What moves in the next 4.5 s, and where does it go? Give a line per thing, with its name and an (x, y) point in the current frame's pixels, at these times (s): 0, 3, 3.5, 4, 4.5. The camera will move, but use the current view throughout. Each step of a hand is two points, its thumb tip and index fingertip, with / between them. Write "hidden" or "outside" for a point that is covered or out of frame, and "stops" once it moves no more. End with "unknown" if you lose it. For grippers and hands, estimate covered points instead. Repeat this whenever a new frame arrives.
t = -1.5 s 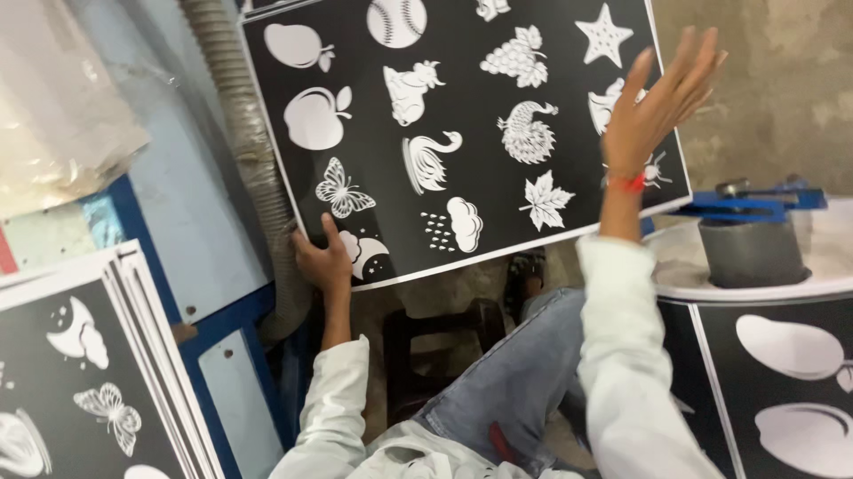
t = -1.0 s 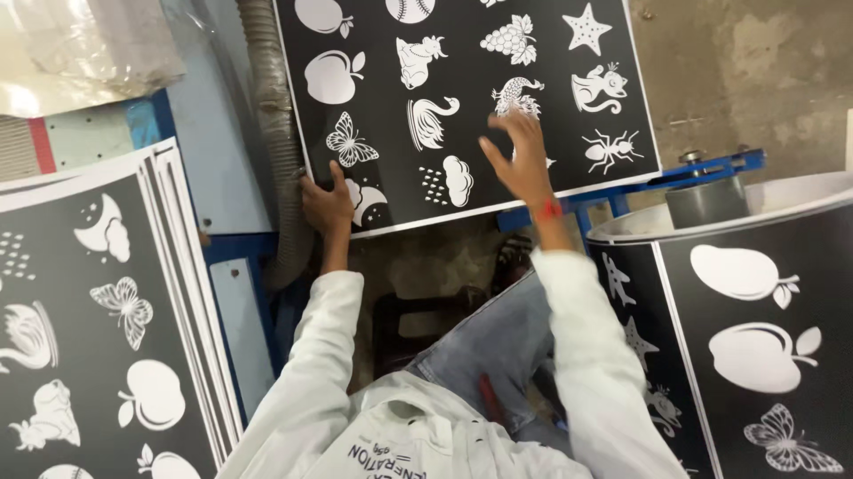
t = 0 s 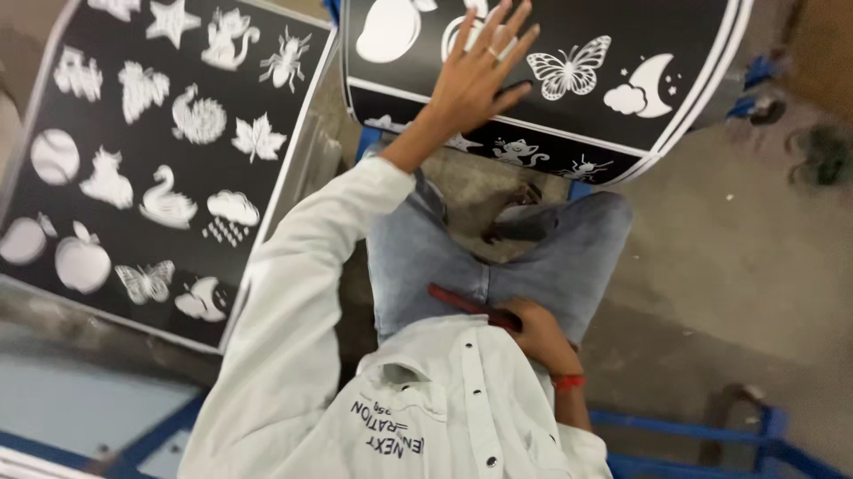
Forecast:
red-bladed knife with wooden handle: (490, 314) (657, 126) (665, 116) (671, 119) (650, 133)
right hand: (495, 331)/(495, 313) (650, 111)/(620, 113) (670, 105)/(633, 109) (664, 110)/(631, 109) (633, 127)/(603, 127)

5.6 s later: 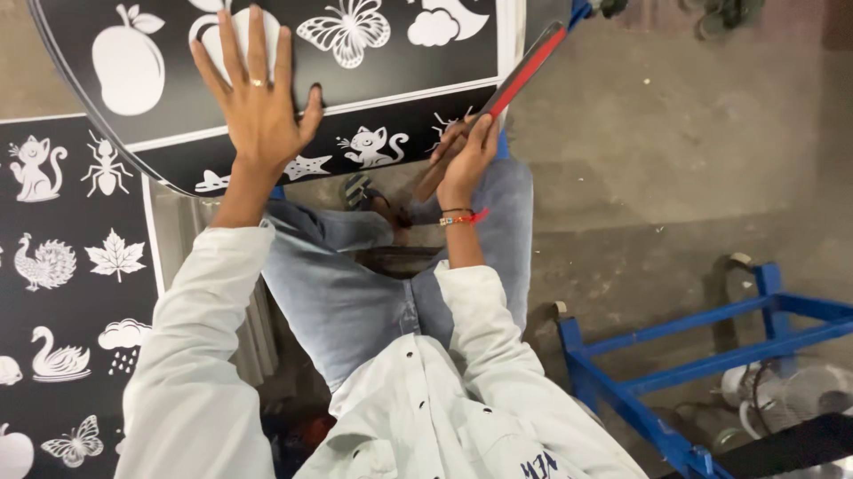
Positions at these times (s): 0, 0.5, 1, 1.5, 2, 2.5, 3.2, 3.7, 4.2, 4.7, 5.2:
red-bladed knife with wooden handle: (489, 113) (267, 201) (437, 124) (379, 157) (394, 129) (295, 170) (425, 144) (378, 139) (477, 131) (338, 177) (300, 185)
large roll of black picture sheets: (287, 73) (263, 110) stops
bunch of long white-backed picture sheets: hidden hidden hidden (314, 34) (308, 21) (316, 1) (308, 26) (307, 33) (315, 38) (321, 42) (317, 28)
right hand: (487, 117)/(467, 119) (270, 194)/(270, 209) (436, 121)/(418, 134) (388, 137)/(378, 156) (397, 122)/(389, 146) (307, 168)/(306, 188) (426, 139)/(409, 147) (375, 123)/(367, 151) (476, 127)/(458, 137) (334, 172)/(333, 189) (280, 161)/(287, 184)

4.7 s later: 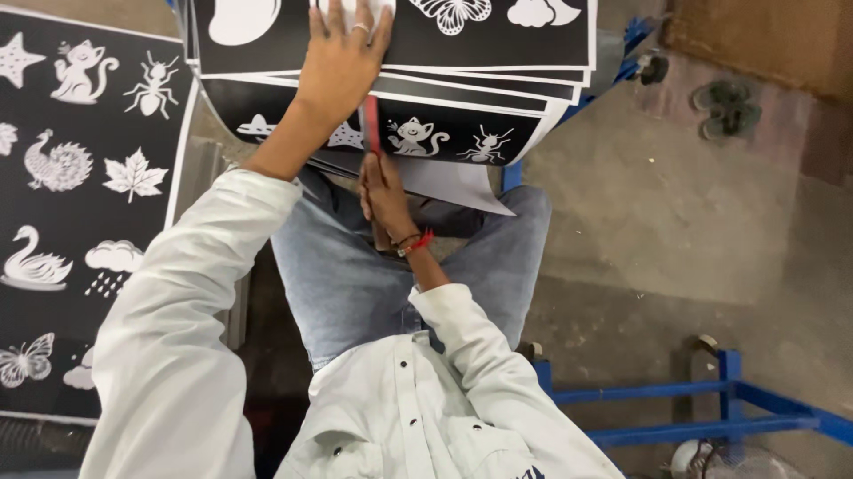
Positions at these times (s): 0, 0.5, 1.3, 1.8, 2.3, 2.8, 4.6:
red-bladed knife with wooden handle: (375, 162) (338, 161) (483, 166) (523, 146) (368, 158) (432, 150) (444, 140)
bunch of long white-backed picture sheets: (400, 24) (400, 9) (401, 22) (409, 19) (416, 25) (410, 29) (419, 38)
left hand: (368, 52)/(379, 9) (369, 49)/(384, 6) (368, 60)/(383, 29) (384, 56)/outside (377, 38)/outside (377, 38)/outside (382, 47)/(393, 17)
right hand: (373, 157)/(365, 173) (325, 132)/(325, 157) (496, 141)/(475, 157) (519, 143)/(498, 150) (368, 151)/(356, 163) (425, 149)/(410, 157) (446, 125)/(430, 137)

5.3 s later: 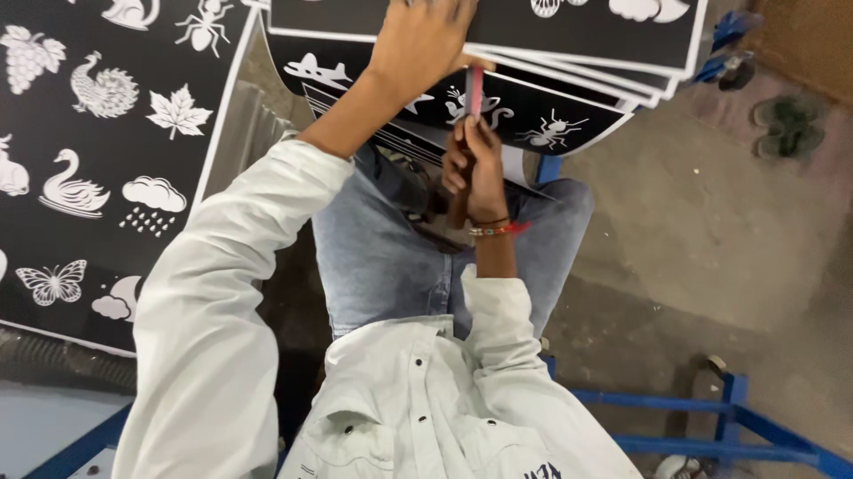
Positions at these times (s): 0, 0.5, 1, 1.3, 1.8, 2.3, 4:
red-bladed knife with wooden handle: (469, 136) (547, 135) (542, 148) (388, 129) (505, 133) (581, 141) (556, 155)
bunch of long white-backed picture sheets: (486, 20) (492, 25) (485, 23) (480, 22) (491, 11) (466, 3) (477, 19)
left hand: (479, 64)/outside (467, 41)/(440, 26) unknown
right hand: (472, 116)/(458, 136) (558, 126)/(536, 143) (548, 128)/(529, 134) (383, 100)/(380, 94) (506, 122)/(486, 142) (578, 135)/(556, 142) (546, 139)/(528, 146)

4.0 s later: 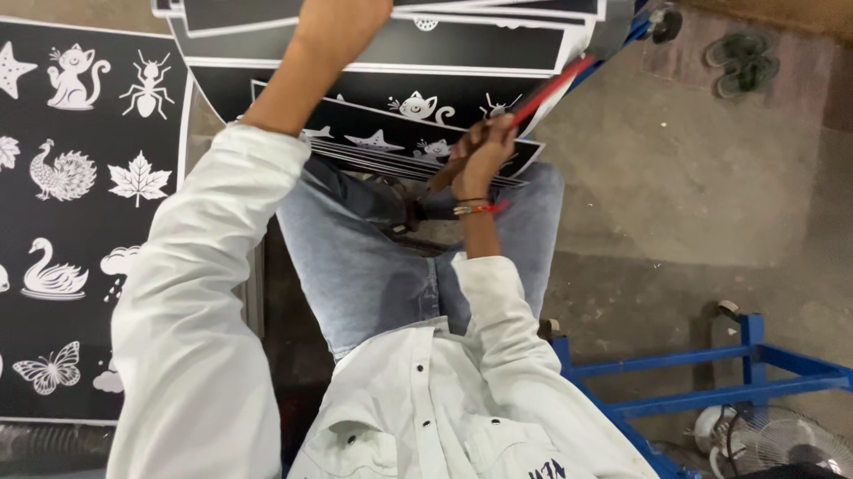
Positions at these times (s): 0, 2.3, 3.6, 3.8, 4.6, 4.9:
red-bladed knife with wooden handle: (507, 128) (442, 100) (460, 289) stops
bunch of long white-backed picture sheets: (400, 7) hidden outside outside outside outside
right hand: (496, 113)/(481, 123) (433, 85)/(422, 111) (540, 138)/(533, 128) (543, 144)/(539, 130) (495, 151)/(493, 150) (425, 167)/(426, 162)

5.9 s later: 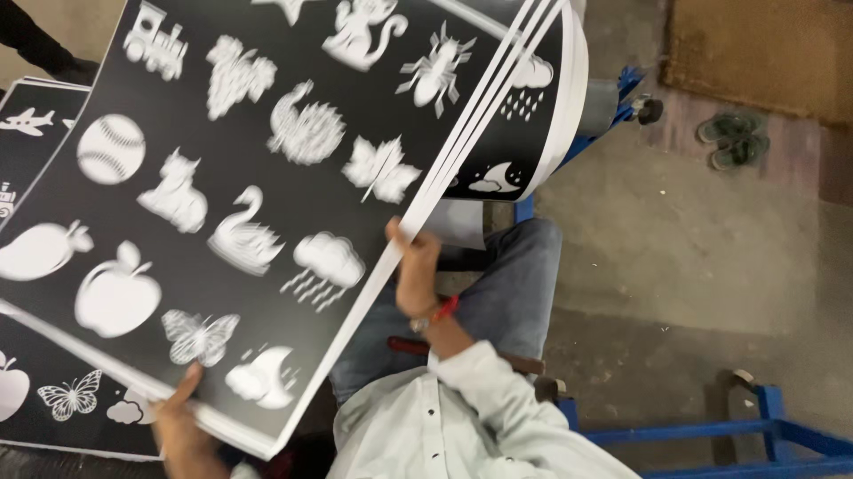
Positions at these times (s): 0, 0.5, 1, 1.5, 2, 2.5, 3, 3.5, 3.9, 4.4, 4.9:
red-bladed knife with wooden handle: (446, 351) (446, 351) (446, 351) (446, 351) (446, 351) (446, 351) (446, 351) (446, 351) (446, 351) (446, 351) (497, 336)
bunch of long white-backed picture sheets: (313, 93) (337, 101) (348, 132) (415, 125) (437, 94) (549, 39) (477, 43) (460, 53) (453, 49) (442, 55) (437, 70)
left hand: (200, 375)/(195, 359) (174, 393)/(159, 365) (161, 337)/(146, 334) (143, 317)/(131, 305) (163, 268)/(129, 256) (302, 132)/(297, 108) (298, 83)/(262, 60) (463, 158)/(481, 157) (482, 194)/(480, 175) (489, 204)/(493, 189) (532, 213)/(533, 207)
right hand: (393, 228)/(394, 246) (492, 105)/(491, 99) (508, 218)/(522, 208) (613, 194)/(628, 176) (793, 82)/(806, 72) outside (533, 164)/(498, 130) (534, 165)/(535, 130) (661, 120)/(671, 133) (590, 233)/(607, 245) (517, 357)/(518, 331)

